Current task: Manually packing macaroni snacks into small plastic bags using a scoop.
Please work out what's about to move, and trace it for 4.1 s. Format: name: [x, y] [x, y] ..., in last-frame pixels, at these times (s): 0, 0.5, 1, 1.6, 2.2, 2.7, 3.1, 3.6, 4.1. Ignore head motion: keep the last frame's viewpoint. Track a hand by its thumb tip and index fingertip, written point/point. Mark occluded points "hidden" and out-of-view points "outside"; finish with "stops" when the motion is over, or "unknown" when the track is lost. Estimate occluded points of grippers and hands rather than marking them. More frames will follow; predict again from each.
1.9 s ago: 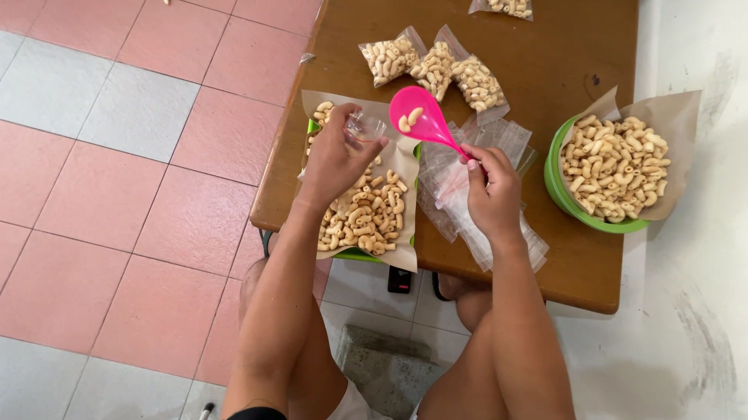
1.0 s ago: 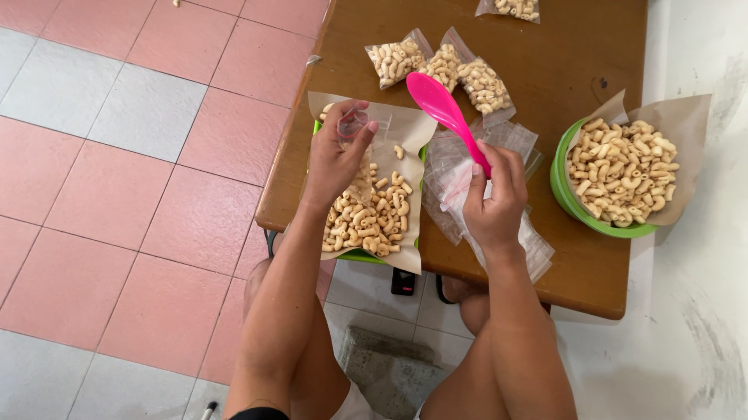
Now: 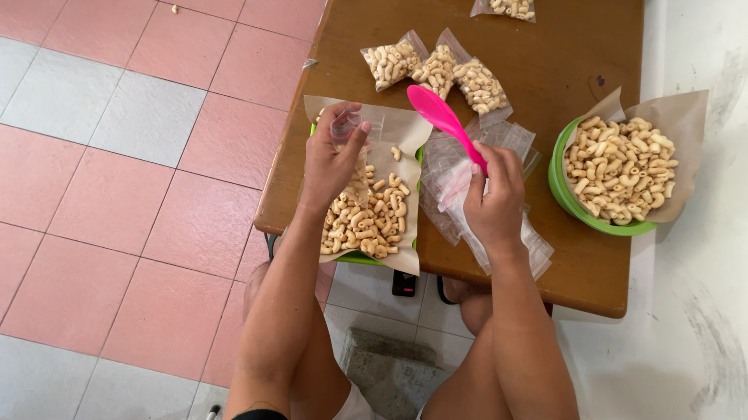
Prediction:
pink plastic scoop: [439, 114] [417, 161] [402, 186] [401, 190] [419, 121] [430, 109] [414, 144] [397, 165] [393, 189]
small clear zip bag with macaroni: [353, 146] [344, 139] [342, 141] [347, 142] [373, 141] [357, 147] [345, 140] stops
left hand: [366, 124]/[358, 104] [354, 116]/[342, 98] [347, 116]/[336, 98] [356, 120]/[342, 100] [396, 156]/[369, 118] [371, 128]/[362, 106] [362, 129]/[333, 101] stops
right hand: [480, 161]/[475, 141] [454, 186]/[444, 171] [447, 197]/[429, 190] [449, 193]/[433, 192] [469, 164]/[456, 148] [477, 160]/[469, 140] [446, 173]/[439, 163] [430, 187]/[422, 176] [432, 191]/[418, 190]

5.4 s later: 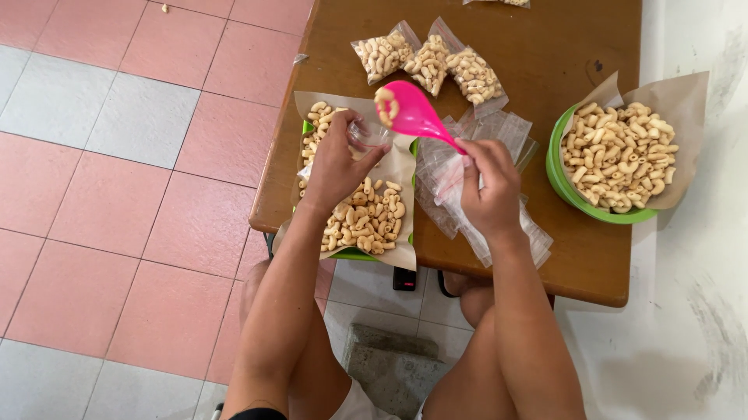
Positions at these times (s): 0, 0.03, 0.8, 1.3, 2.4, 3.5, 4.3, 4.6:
pink plastic scoop: [415, 113] [409, 117] [426, 104] [394, 177] [387, 186] [424, 106] [441, 132] [422, 158]
small clear zip bag with macaroni: [367, 139] [367, 139] [351, 141] [346, 138] [345, 139] [372, 135] [346, 141] [340, 141]
left hand: [391, 150]/[361, 121] [392, 149]/[362, 121] [364, 125]/[350, 108] [356, 119]/[345, 104] [356, 120]/[343, 106] [397, 147]/[368, 112] [348, 118]/[344, 104] [342, 117]/[333, 103]
right hand: [470, 152]/[454, 138] [466, 154]/[450, 140] [473, 151]/[463, 135] [437, 189]/[421, 183] [435, 187]/[418, 183] [483, 149]/[467, 132] [477, 161]/[480, 146] [452, 202]/[445, 193]

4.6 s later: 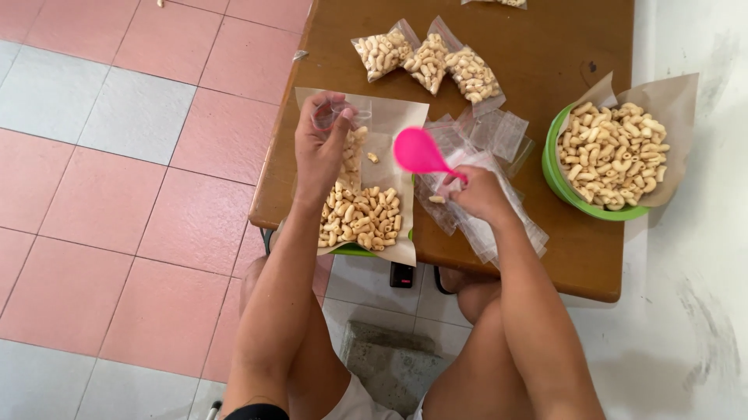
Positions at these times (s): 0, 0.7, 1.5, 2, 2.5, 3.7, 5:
pink plastic scoop: [422, 154] [399, 180] [437, 113] [403, 169] [398, 188] [424, 117] [414, 154]
small clear zip bag with macaroni: [344, 134] [331, 135] [345, 127] [337, 124] [343, 123] [384, 144] [319, 137]
left hand: [346, 111]/[338, 97] [349, 116]/[322, 94] [365, 134]/[320, 96] [353, 130]/[313, 94] [357, 131]/[320, 94] [408, 159]/[382, 120] [337, 125]/[295, 95]
right hand: [451, 198]/[444, 189] [439, 206]/[442, 200] [446, 157]/[447, 150] [437, 177]/[433, 171] [434, 186]/[426, 187] [472, 153]/[471, 143] [451, 176]/[449, 166]

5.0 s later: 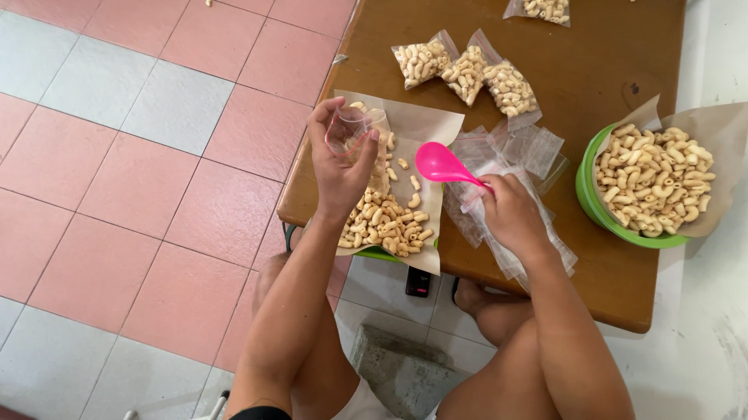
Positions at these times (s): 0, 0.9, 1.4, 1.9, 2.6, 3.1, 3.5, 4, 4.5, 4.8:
pink plastic scoop: [444, 166] [420, 187] [461, 142] [436, 148] [416, 170] [429, 170] [436, 158] [446, 139] [453, 146] [468, 134]
small clear zip bag with macaroni: [358, 142] [346, 139] [397, 162] [406, 169] [335, 148] [350, 153] [364, 154] [390, 166] [392, 165] [371, 162]
left hand: [376, 132]/[338, 100] [372, 135]/[332, 100] [417, 183]/[395, 141] [433, 191]/[410, 147] [343, 141]/[324, 116] [366, 162]/[349, 130] [378, 166]/[361, 130] [411, 189]/[395, 145] [414, 176]/[404, 146] [388, 158]/[373, 131]
right hand: [481, 190]/[479, 180] [468, 198]/[455, 194] [510, 180]/[498, 165] [488, 190]/[483, 172] [455, 187]/[446, 180] [476, 189]/[465, 178] [485, 184]/[473, 171] [493, 178]/[484, 161] [502, 190]/[497, 171] [514, 175]/[510, 155]

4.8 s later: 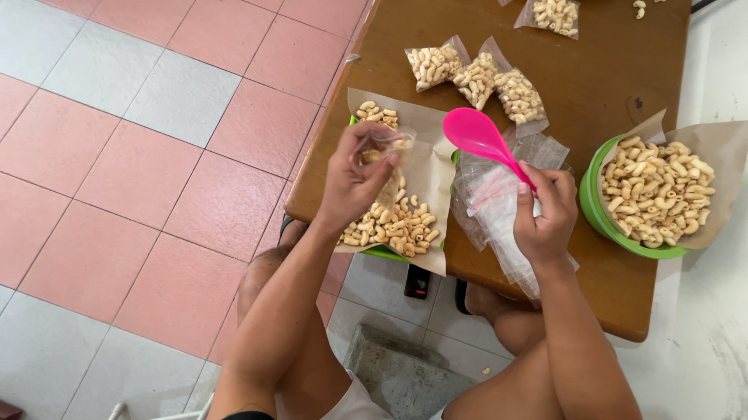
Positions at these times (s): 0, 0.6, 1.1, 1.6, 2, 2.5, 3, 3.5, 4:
pink plastic scoop: [480, 138] [456, 151] [488, 174] [573, 170] [535, 174] [466, 210] [503, 134] [432, 170] [424, 187]
small clear zip bag with macaroni: [385, 161] [379, 164] [439, 193] [465, 200] [471, 205] [457, 233] [388, 132] [366, 123] [368, 121]
left hand: [402, 157]/[389, 130] [387, 147]/[372, 126] [460, 201]/[436, 160] [466, 235]/[452, 162] [441, 231]/[451, 181] [436, 252]/[450, 209] [404, 178]/[381, 130] [387, 159]/[352, 110] [387, 156]/[358, 113]
right hand: [525, 180]/[521, 160] [478, 189]/[485, 178] [465, 193]/[463, 194] [502, 192]/[494, 187] [521, 198]/[524, 172] [493, 195]/[498, 194] [537, 184]/[527, 172] [464, 188]/[461, 184] [470, 192]/[459, 187]

